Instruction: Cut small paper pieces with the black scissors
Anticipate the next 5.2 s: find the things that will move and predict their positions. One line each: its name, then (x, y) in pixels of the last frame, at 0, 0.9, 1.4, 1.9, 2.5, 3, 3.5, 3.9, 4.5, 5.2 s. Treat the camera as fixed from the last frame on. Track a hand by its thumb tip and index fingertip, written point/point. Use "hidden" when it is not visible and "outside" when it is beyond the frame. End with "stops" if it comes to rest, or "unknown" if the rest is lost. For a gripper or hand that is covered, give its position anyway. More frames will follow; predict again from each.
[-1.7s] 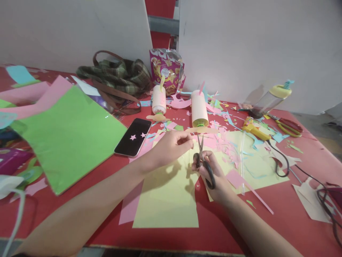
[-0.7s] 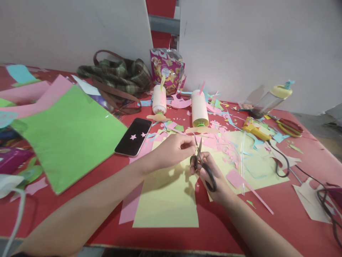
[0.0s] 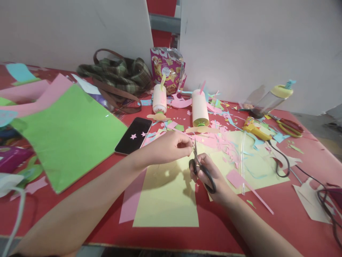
black scissors: (198, 164) (201, 158) (205, 157) (206, 157) (201, 161) (200, 160) (200, 161) (202, 160) (215, 154) (234, 147)
tiny yellow paper cutout: (193, 148) (191, 146) (194, 165) (195, 165) (191, 168) hidden hidden hidden hidden hidden
left hand: (189, 149)/(186, 157) (186, 152)/(183, 159) (190, 166)/(186, 173) (193, 166)/(188, 173) (192, 167)/(190, 172) (166, 142)/(166, 145) (163, 141)/(163, 143) (165, 143)/(167, 139) (186, 177)/(194, 169) (170, 152)/(172, 151)
right hand: (199, 172)/(200, 167) (199, 165)/(203, 163) (196, 168)/(208, 159) (196, 168)/(209, 159) (193, 172)/(204, 162) (193, 170)/(203, 162) (191, 172)/(203, 162) (194, 171)/(205, 162) (206, 160)/(218, 157) (224, 149)/(236, 148)

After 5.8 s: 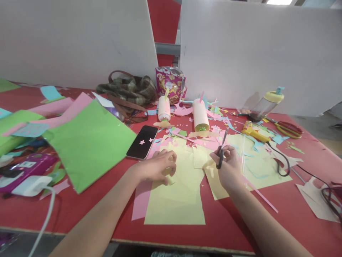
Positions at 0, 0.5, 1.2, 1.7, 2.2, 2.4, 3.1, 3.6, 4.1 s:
black scissors: (221, 150) (206, 158) (203, 160) stops
small yellow paper piece: (170, 178) (184, 160) (191, 162) (192, 166) stops
left hand: (169, 184)/(171, 178) (185, 163)/(184, 165) (190, 161)/(195, 169) (193, 164)/(198, 171) (194, 166)/(200, 167) (194, 167)/(200, 168) (196, 171)/(197, 168) (194, 169)/(193, 171) (196, 170)/(191, 178)
right hand: (213, 154)/(223, 152) (200, 164)/(209, 159) (198, 167)/(206, 160) (202, 170)/(207, 160) (202, 170)/(207, 162) (204, 171)/(205, 163) (204, 170)/(207, 161) (196, 168)/(208, 160) (195, 170)/(206, 161)

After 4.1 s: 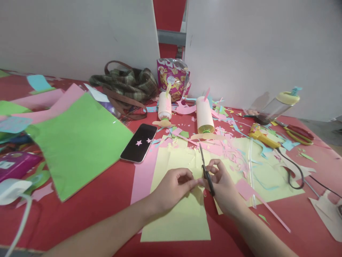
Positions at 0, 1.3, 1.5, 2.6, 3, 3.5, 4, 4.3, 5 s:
black scissors: (205, 169) (205, 169) (205, 168) (195, 180) (194, 182) stops
small yellow paper piece: (198, 176) (197, 175) (197, 175) (179, 153) (182, 159) stops
left hand: (200, 181)/(193, 189) (195, 181)/(197, 193) (195, 181)/(197, 193) (179, 156)/(178, 162) (183, 161)/(183, 170) (185, 164)/(185, 174) stops
right hand: (199, 180)/(211, 170) (198, 180)/(211, 170) (198, 181)/(211, 170) (200, 188)/(199, 186) (193, 196)/(194, 186) (194, 195)/(195, 185) (196, 188)/(196, 188) stops

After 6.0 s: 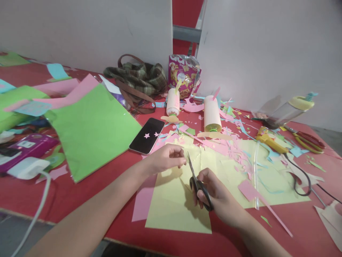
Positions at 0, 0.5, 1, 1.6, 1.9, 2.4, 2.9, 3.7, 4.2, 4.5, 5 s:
black scissors: (196, 181) (195, 185) (195, 190) (197, 192) (199, 188) (212, 166) (212, 168) (209, 171) (212, 168) stops
small yellow paper piece: (186, 154) (182, 159) (178, 165) (177, 174) (177, 172) (194, 169) (201, 177) stops
left hand: (187, 161)/(183, 165) (183, 166)/(178, 169) (178, 174)/(173, 171) (174, 181)/(171, 180) (175, 180)/(171, 179) (194, 169)/(189, 173) (200, 177)/(197, 185) (197, 181)/(198, 189) (199, 179)/(197, 186) (199, 181)/(199, 189) (198, 180)/(199, 189)
right hand: (198, 189)/(201, 186) (197, 195)/(203, 189) (198, 201)/(205, 192) (202, 204)/(206, 196) (204, 197)/(208, 191) (207, 176)/(217, 170) (203, 180)/(215, 170) (204, 186)/(214, 172) (204, 181)/(217, 170) stops

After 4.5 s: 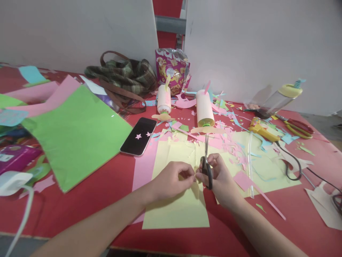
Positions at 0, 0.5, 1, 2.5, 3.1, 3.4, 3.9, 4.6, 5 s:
black scissors: (206, 163) (206, 163) (205, 163) (199, 169) (206, 165) (209, 163) stops
small yellow paper piece: (196, 176) (195, 176) (195, 176) (193, 177) (187, 139) (203, 142) (204, 145) stops
left hand: (194, 178)/(194, 186) (192, 176)/(194, 185) (193, 177)/(193, 186) (189, 182)/(189, 189) (187, 140)/(184, 150) (203, 143)/(200, 150) (200, 146)/(201, 152) stops
right hand: (197, 176)/(211, 164) (197, 176)/(210, 165) (197, 176)/(209, 165) (195, 186)/(203, 169) (208, 174)/(207, 167) (216, 175)/(210, 165) (214, 174)/(208, 166) (215, 172)/(209, 169) (213, 171)/(209, 169)

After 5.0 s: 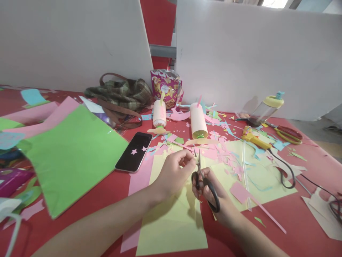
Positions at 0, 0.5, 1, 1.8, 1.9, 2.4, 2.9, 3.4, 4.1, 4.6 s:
black scissors: (201, 176) (201, 177) (201, 178) (196, 182) (195, 182) (202, 176) (207, 175) (206, 175) (213, 171) (200, 176)
small yellow paper piece: (197, 160) (197, 160) (196, 159) (190, 159) (190, 159) (191, 163) (196, 184) (197, 184) (200, 179) (194, 158)
left hand: (194, 161)/(193, 167) (195, 161)/(194, 167) (195, 160)/(192, 167) (188, 162)/(186, 168) (187, 162)/(185, 167) (187, 168)/(184, 173) (191, 186)/(189, 191) (190, 186)/(190, 193) (198, 178)/(194, 188) (193, 161)/(190, 170)
right hand: (206, 186)/(203, 183) (204, 187)/(203, 183) (205, 189)/(202, 184) (200, 193)/(199, 187) (199, 192)/(198, 188) (201, 186)/(206, 178) (196, 187)/(209, 179) (196, 188)/(209, 178) (202, 179)/(212, 173) (205, 189)/(202, 176)

